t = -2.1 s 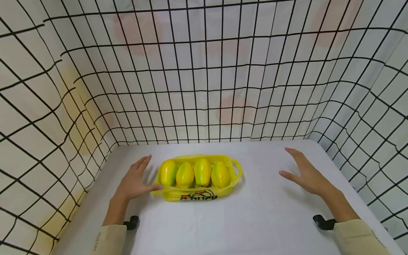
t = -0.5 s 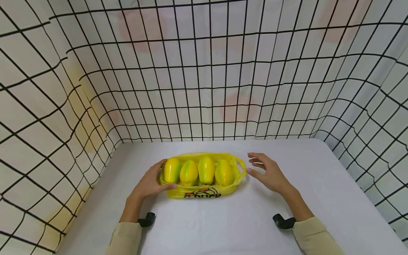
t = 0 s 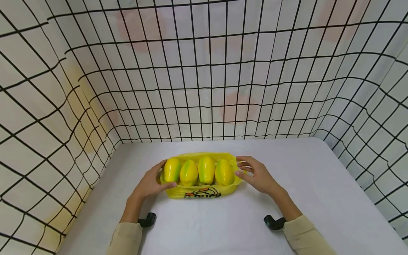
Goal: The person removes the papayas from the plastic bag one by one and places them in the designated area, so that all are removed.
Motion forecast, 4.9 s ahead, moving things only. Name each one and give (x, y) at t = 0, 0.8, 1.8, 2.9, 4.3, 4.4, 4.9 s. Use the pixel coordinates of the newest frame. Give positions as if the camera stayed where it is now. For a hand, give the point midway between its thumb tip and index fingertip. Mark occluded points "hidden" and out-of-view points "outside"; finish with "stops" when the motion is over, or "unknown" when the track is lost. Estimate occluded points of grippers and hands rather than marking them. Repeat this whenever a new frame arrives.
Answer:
yellow-green papaya: (224, 173) (223, 172) (221, 172) (223, 172) (230, 168) (231, 168) (242, 165)
right hand: (239, 166) (229, 171) (223, 170) (226, 170) (233, 166) (235, 166) (245, 164)

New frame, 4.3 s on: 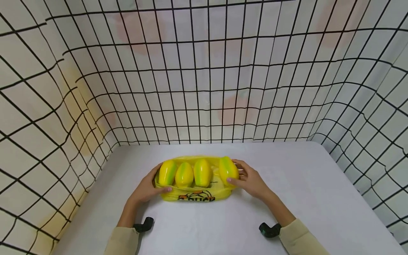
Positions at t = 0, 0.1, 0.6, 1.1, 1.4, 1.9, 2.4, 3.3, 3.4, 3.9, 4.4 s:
yellow-green papaya: (228, 171) (230, 171) (240, 168) (249, 167) (253, 167) (254, 171) (250, 174) stops
right hand: (232, 170) (233, 169) (244, 167) (252, 166) (256, 166) (256, 169) (252, 171) stops

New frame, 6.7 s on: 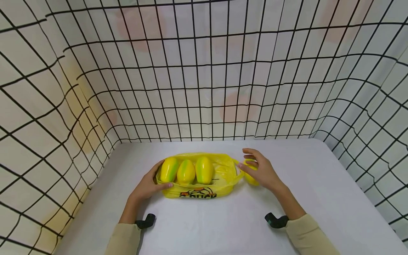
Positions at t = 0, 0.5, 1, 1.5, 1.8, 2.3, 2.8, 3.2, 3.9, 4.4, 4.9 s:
right hand: (243, 158) (234, 159) (226, 159) (219, 160) (217, 161) (215, 159) (209, 162) (207, 162) stops

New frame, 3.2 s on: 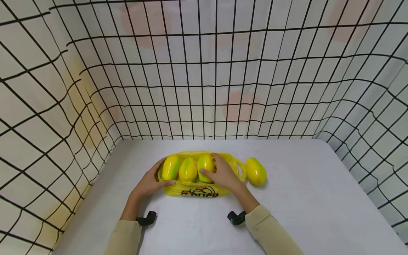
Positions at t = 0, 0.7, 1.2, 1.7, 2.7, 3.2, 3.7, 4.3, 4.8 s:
yellow-green papaya: (206, 169) (206, 168) (206, 169) (208, 169) (215, 167) (219, 165) (224, 163) (237, 161) (247, 162)
right hand: (209, 161) (206, 164) (206, 164) (209, 164) (216, 160) (221, 158) (226, 157) (239, 156) (250, 156)

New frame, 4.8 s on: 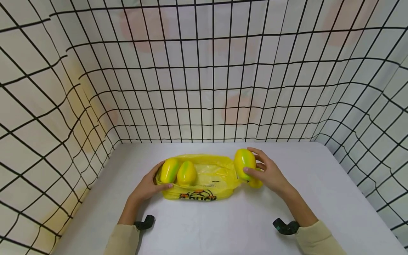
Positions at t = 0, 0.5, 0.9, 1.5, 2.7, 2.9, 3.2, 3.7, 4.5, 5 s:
yellow-green papaya: (245, 164) (253, 163) (258, 163) (268, 165) (273, 171) (272, 172) stops
right hand: (248, 159) (255, 158) (261, 156) (269, 158) (275, 162) (274, 164) (273, 165) (272, 166) (273, 165) (278, 160)

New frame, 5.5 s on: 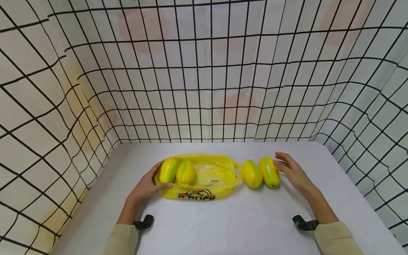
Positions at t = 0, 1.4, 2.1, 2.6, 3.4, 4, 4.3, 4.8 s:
right hand: (278, 157) (255, 149) (237, 153) (224, 156) (201, 162) (193, 166) (191, 167) (188, 169)

